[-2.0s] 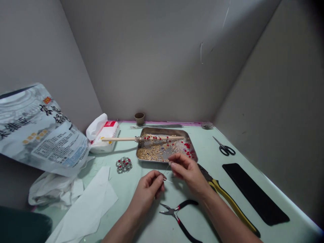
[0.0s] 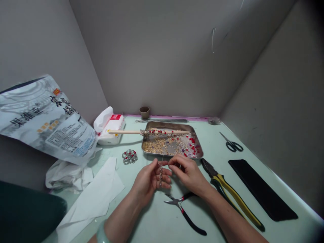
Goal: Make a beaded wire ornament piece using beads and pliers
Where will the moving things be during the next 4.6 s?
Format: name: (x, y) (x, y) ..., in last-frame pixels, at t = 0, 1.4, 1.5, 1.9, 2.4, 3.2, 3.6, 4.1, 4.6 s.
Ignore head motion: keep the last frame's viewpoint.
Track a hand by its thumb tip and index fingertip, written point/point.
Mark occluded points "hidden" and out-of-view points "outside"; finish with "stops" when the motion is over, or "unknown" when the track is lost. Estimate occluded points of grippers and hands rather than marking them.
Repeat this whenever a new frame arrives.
beaded wire piece: (161, 173) (162, 168) (162, 168) (166, 168) (172, 174) (172, 174) (174, 174) (162, 168) (169, 169)
left hand: (159, 159)/(169, 164) (163, 161)/(167, 166) (164, 162)/(167, 168) (166, 167)/(168, 177) (172, 177)/(174, 188) (171, 176)/(173, 186) (172, 174)/(176, 183) (162, 163)/(164, 171) (169, 170)/(169, 181)
right hand: (172, 165)/(170, 169) (171, 167)/(169, 171) (170, 166)/(169, 170) (171, 164)/(169, 168) (174, 170)/(173, 174) (174, 165)/(173, 169) (178, 167)/(178, 169) (168, 174)/(168, 182) (169, 162)/(171, 167)

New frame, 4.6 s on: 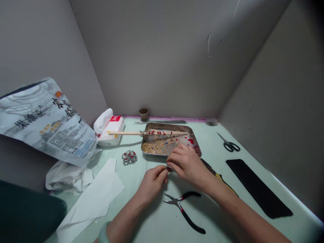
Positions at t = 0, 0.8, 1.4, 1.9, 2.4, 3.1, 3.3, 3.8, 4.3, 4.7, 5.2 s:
beaded wire piece: (168, 169) (167, 168) (166, 167) (164, 165) (160, 171) (159, 170) (160, 170) (165, 167) (166, 166) (168, 167) (166, 175)
left hand: (168, 170)/(168, 181) (168, 165)/(172, 173) (167, 168)/(167, 176) (166, 165)/(167, 166) (163, 164)/(163, 161) (158, 159)/(161, 161) (159, 158)/(162, 159) (166, 164)/(170, 167) (167, 166)/(167, 172) (168, 167)/(169, 165) (168, 165)/(170, 172)
right hand: (168, 162)/(170, 167) (178, 156)/(174, 160) (170, 166)/(170, 170) (170, 164)/(170, 166) (160, 177)/(163, 181) (160, 180)/(163, 190) (161, 178)/(165, 189) (164, 168)/(163, 177) (169, 166)/(168, 176) (167, 167)/(164, 176) (170, 165)/(170, 168)

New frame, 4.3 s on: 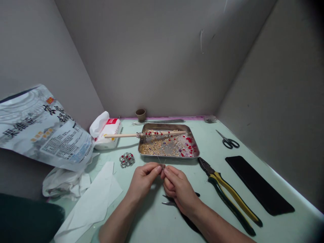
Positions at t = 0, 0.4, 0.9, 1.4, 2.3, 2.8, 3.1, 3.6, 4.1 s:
beaded wire piece: (163, 167) (164, 168) (163, 177) (164, 168) (164, 169) (166, 170) (168, 172) (164, 168) (164, 168)
left hand: (164, 167)/(164, 174) (165, 168)/(166, 166) (165, 166)/(167, 173) (165, 167)/(165, 178) (164, 165)/(164, 172) (168, 168)/(168, 172) (169, 170)/(169, 175) (164, 166)/(167, 169) (164, 166)/(162, 169)
right hand: (165, 168)/(165, 177) (164, 168)/(161, 177) (167, 166)/(167, 169) (168, 166)/(166, 169) (167, 167)/(165, 171) (170, 161)/(171, 165) (170, 160)/(173, 168) (172, 166)/(165, 162) (169, 167)/(164, 165)

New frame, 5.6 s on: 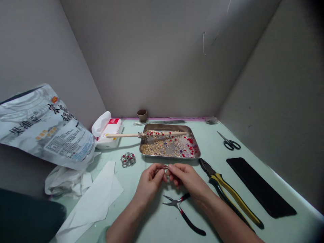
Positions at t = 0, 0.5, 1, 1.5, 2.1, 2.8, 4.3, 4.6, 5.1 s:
beaded wire piece: (167, 173) (169, 175) (166, 174) (165, 173) (165, 171) (162, 175) (155, 169) (158, 170) (157, 171)
small black and red pliers: (179, 205) (179, 205) (179, 205) (184, 212) (193, 184) (177, 181) (172, 179) (172, 180) (176, 177)
left hand: (166, 169)/(167, 169) (171, 177)/(173, 182) (168, 170)/(170, 171) (166, 169)/(168, 168) (169, 170)/(170, 172) (163, 176)/(165, 181) (158, 168)/(160, 172) (160, 170)/(161, 172) (158, 167)/(162, 175)
right hand: (168, 164)/(170, 177) (168, 169)/(169, 173) (174, 170)/(176, 178) (186, 211)/(179, 210) (190, 181)/(180, 173) (175, 185)/(168, 186) (168, 181)/(161, 180) (168, 181)/(161, 182) (171, 178)/(164, 168)

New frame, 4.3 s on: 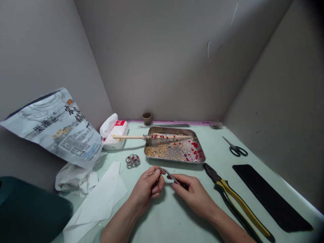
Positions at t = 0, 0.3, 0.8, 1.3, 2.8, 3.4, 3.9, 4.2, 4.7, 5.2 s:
left hand: (162, 170)/(164, 174) (164, 173)/(166, 174) (162, 169)/(166, 178) (163, 175)/(166, 184) (160, 169)/(161, 178) (162, 171)/(163, 181) (162, 171)/(165, 180) (163, 174)/(165, 176) (164, 170)/(164, 178) (161, 173)/(162, 182)
right hand: (172, 184)/(165, 183) (172, 183)/(165, 184) (176, 181)/(168, 171) (175, 185)/(169, 179) (172, 184)/(167, 181) (176, 182)/(170, 174) (175, 182)/(168, 176) (175, 183)/(169, 177) (176, 183)/(169, 176) (175, 182)/(169, 173)

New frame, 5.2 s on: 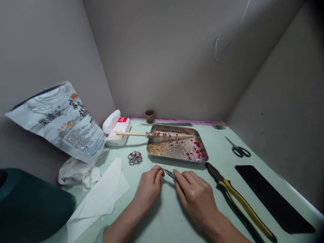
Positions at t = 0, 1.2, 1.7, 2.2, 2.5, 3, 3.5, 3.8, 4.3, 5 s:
beaded wire piece: (163, 171) (164, 170) (164, 171) (164, 172) (163, 171) (162, 170) (164, 171) (164, 172) (165, 175) (170, 187)
left hand: (164, 171)/(165, 180) (164, 169)/(166, 175) (165, 170)/(166, 176) (164, 171)/(166, 180) (160, 173)/(163, 181) (162, 171)/(165, 179) (166, 170)/(169, 176) (167, 171)/(169, 178) (170, 175)/(171, 183) (174, 192)/(177, 204)
right hand: (178, 180)/(172, 171) (178, 180)/(172, 172) (178, 179)/(173, 170) (178, 180)/(173, 173) (178, 181)/(172, 175) (175, 180)/(172, 176) (179, 177)/(175, 171) (178, 180)/(174, 176) (179, 182)/(174, 180) (181, 185)/(177, 193)

